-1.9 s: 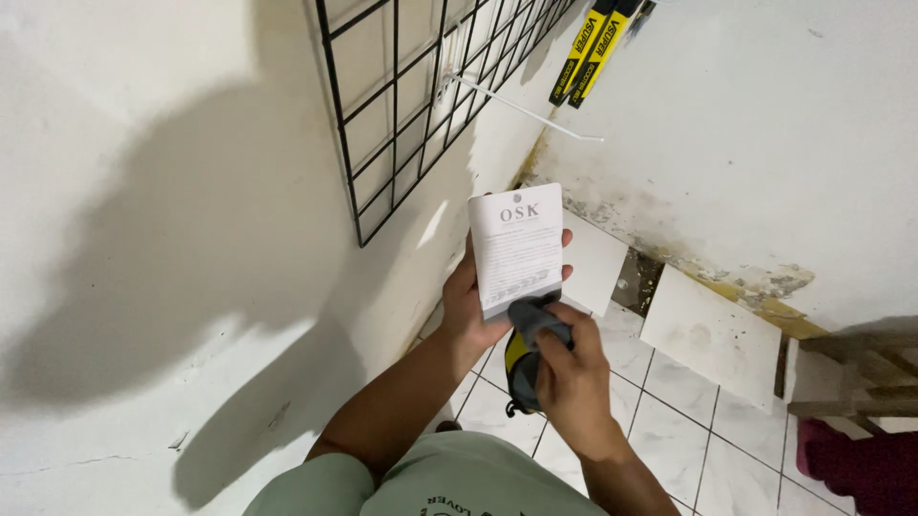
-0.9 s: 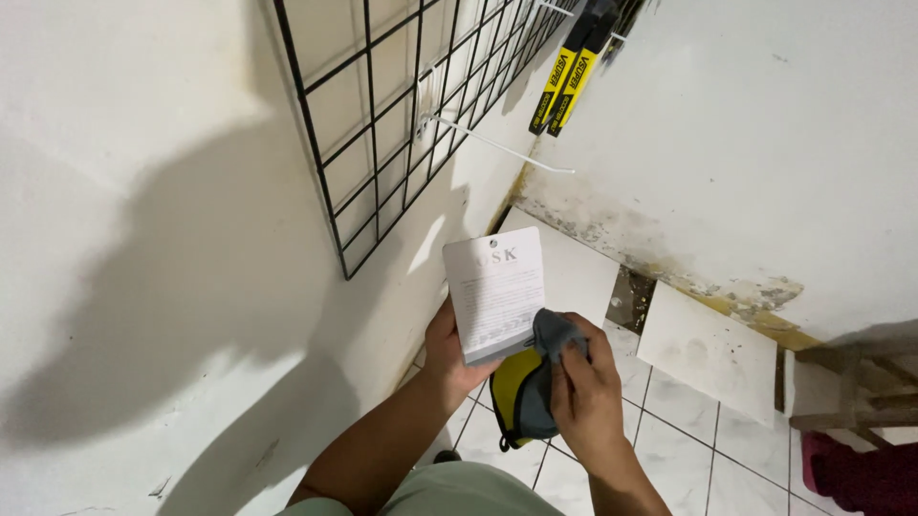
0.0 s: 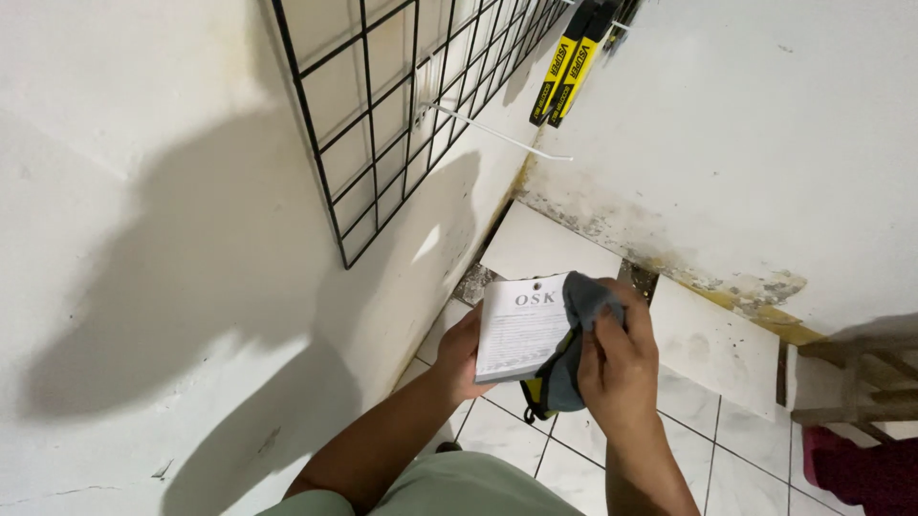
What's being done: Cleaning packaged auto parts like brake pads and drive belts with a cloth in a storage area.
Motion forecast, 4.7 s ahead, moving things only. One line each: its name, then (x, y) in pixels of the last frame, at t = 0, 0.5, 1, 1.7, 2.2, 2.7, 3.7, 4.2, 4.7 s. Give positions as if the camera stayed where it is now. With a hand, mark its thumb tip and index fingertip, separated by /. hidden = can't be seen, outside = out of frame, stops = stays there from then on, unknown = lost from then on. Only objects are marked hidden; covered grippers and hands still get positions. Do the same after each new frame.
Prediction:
gray and yellow cloth: (569, 348) (559, 329) (553, 332) (550, 333) (561, 332) (573, 328) (579, 324) (577, 327) (569, 348)
left hand: (487, 306)/(526, 282) (498, 311)/(528, 289) (514, 320)/(535, 292) (514, 323)/(533, 289) (505, 310)/(530, 285) (505, 312)/(533, 287) (490, 313)/(514, 287) (489, 306)/(513, 276) (490, 305)/(516, 277)
right hand: (588, 326)/(579, 304) (566, 327)/(560, 313) (554, 332)/(547, 318) (554, 314)/(542, 318) (571, 314)/(562, 322) (586, 304)/(574, 309) (597, 302)/(588, 312) (585, 310)/(574, 319) (582, 314)/(571, 305)

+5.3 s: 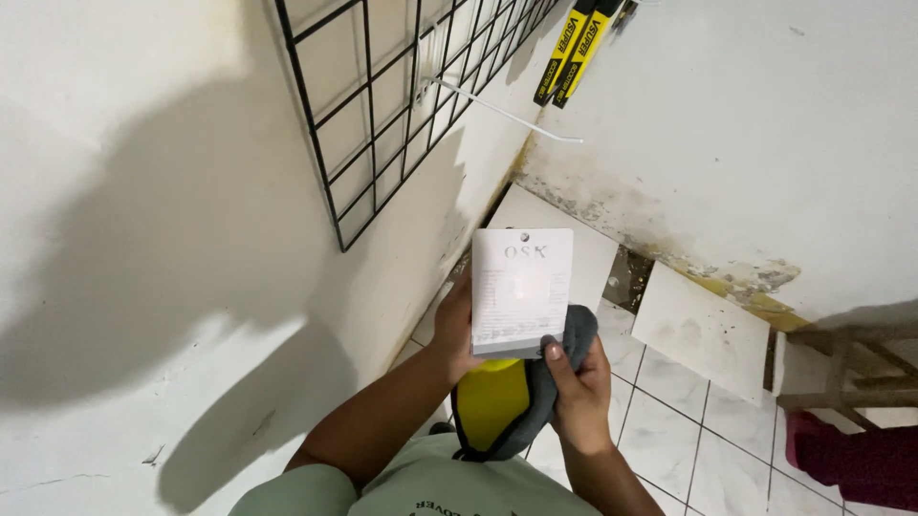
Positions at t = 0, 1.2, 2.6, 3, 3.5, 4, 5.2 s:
blue OSK brake pad package: (521, 292) (503, 255) (509, 254) (515, 256) (502, 257) (492, 258) (514, 292)
gray and yellow cloth: (516, 397) (537, 304) (527, 311) (530, 304) (521, 310) (510, 351) (543, 332)
left hand: (480, 276)/(498, 260) (452, 234)/(521, 216) (455, 233)/(529, 219) (463, 238)/(532, 218) (431, 238)/(520, 224) (430, 231)/(513, 215) (462, 253)/(527, 255)
right hand: (553, 347)/(550, 336) (506, 342)/(509, 325) (507, 343)/(513, 329) (482, 348)/(496, 330) (484, 336)/(498, 338) (547, 322)/(537, 318) (539, 295)/(544, 295)

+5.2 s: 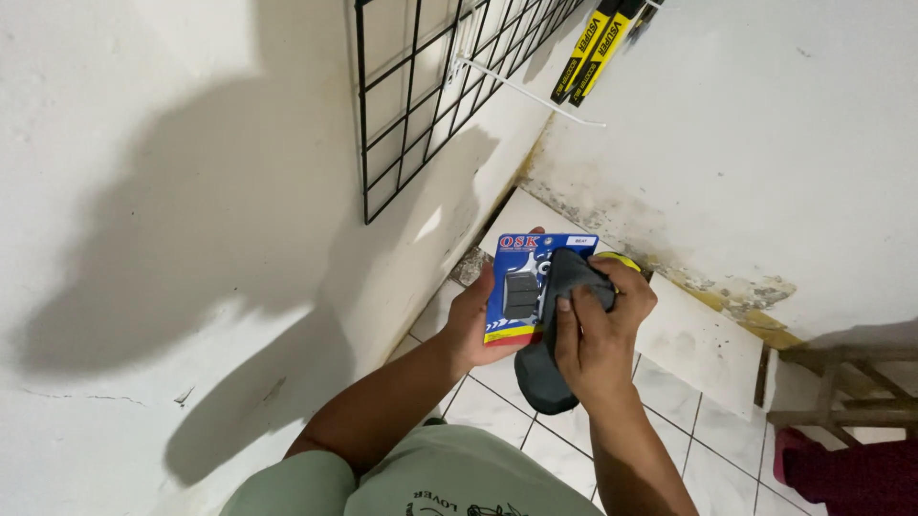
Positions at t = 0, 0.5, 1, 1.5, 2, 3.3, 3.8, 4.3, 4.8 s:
blue OSK brake pad package: (535, 287) (523, 283) (531, 292) (542, 296) (543, 289) (549, 288) (538, 260) (542, 249) (534, 229)
gray and yellow cloth: (561, 328) (554, 346) (568, 331) (575, 325) (573, 320) (561, 310) (549, 278) (547, 290) (523, 308)
left hand: (485, 245)/(549, 251) (468, 258)/(526, 220) (472, 269)/(537, 235) (486, 265)/(556, 253) (500, 248)/(572, 254) (498, 255)/(559, 271) (464, 230)/(544, 234) (466, 230)/(528, 237) (472, 208)/(518, 207)
right hand: (559, 291)/(564, 292) (586, 291)/(585, 297) (596, 297)/(592, 302) (580, 295)/(577, 299) (570, 290)/(578, 291) (546, 291)/(552, 295) (508, 311)/(508, 319) (512, 312)/(502, 306) (514, 322)/(503, 316)

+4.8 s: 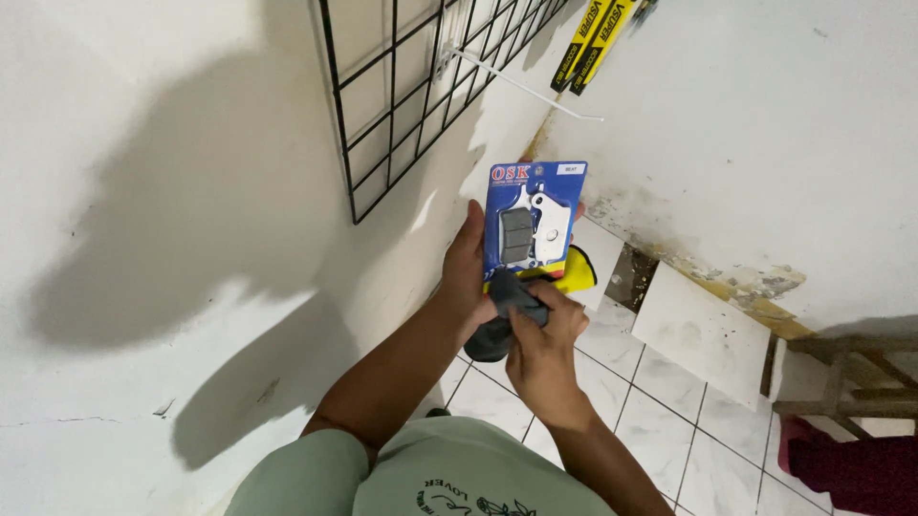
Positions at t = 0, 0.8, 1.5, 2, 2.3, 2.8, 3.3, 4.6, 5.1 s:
blue OSK brake pad package: (532, 222) (524, 249) (527, 285) (548, 276) (571, 266) (579, 256) (545, 251) (539, 279) (536, 275)
gray and yellow cloth: (522, 302) (537, 321) (518, 355) (520, 354) (539, 339) (549, 348) (547, 355) stops
left hand: (468, 201)/(515, 200) (473, 223)/(530, 205) (477, 278)/(524, 235) (505, 271)/(565, 241) (530, 262)/(593, 231) (527, 237)/(576, 254) (495, 218)/(569, 216) (480, 240)/(550, 225) (477, 228)/(548, 221)
right hand: (513, 316)/(502, 310) (543, 334)/(528, 322) (528, 364)/(525, 332) (545, 347)/(540, 306) (570, 330)/(569, 292) (567, 320)/(575, 307) (581, 326)/(577, 319) (589, 306)/(581, 303) (583, 310)/(574, 309)

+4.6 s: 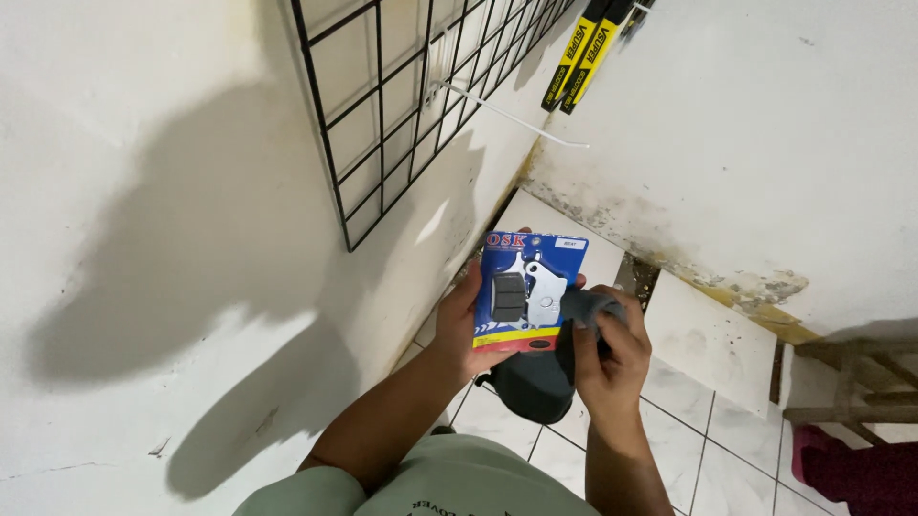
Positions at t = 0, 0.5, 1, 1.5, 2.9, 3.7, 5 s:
blue OSK brake pad package: (526, 291) (521, 288) (505, 267) (516, 268) (512, 272) (504, 293) (589, 263)
gray and yellow cloth: (546, 365) (543, 368) (520, 364) (538, 352) (563, 296) (531, 335) (568, 340)
left hand: (465, 255)/(535, 237) (460, 243)/(532, 234) (448, 238)/(514, 210) (460, 247)/(527, 221) (467, 266)/(510, 218) (490, 303)/(505, 244) (542, 312)/(543, 244)
right hand: (579, 316)/(570, 313) (572, 321)/(562, 320) (550, 330)/(545, 317) (552, 345)/(547, 327) (519, 377)/(514, 324) (525, 309)/(536, 270) (602, 293)/(587, 274)

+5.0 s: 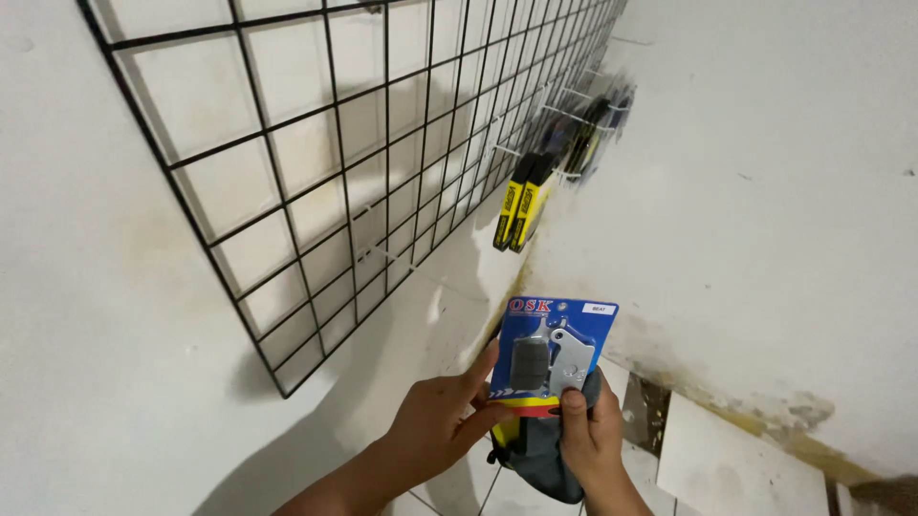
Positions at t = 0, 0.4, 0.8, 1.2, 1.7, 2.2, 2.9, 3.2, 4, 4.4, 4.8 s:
blue OSK brake pad package: (551, 358) (543, 294) (488, 242) (459, 190) outside outside outside outside outside outside outside
gray and yellow cloth: (542, 447) (557, 373) (503, 325) (467, 293) (461, 178) (461, 94) (442, 67) (444, 72) (451, 87) (441, 97) (478, 130)
left hand: (504, 416)/(496, 342) (512, 363)/(491, 302) (445, 331)/(418, 261) (403, 286)/(373, 217) (362, 64)/outside outside outside outside outside outside outside
right hand: (571, 390)/(557, 370) (564, 317)/(550, 301) (512, 270)/(507, 266) (486, 222)/(478, 214) (485, 26)/(467, 14) outside outside outside outside outside outside

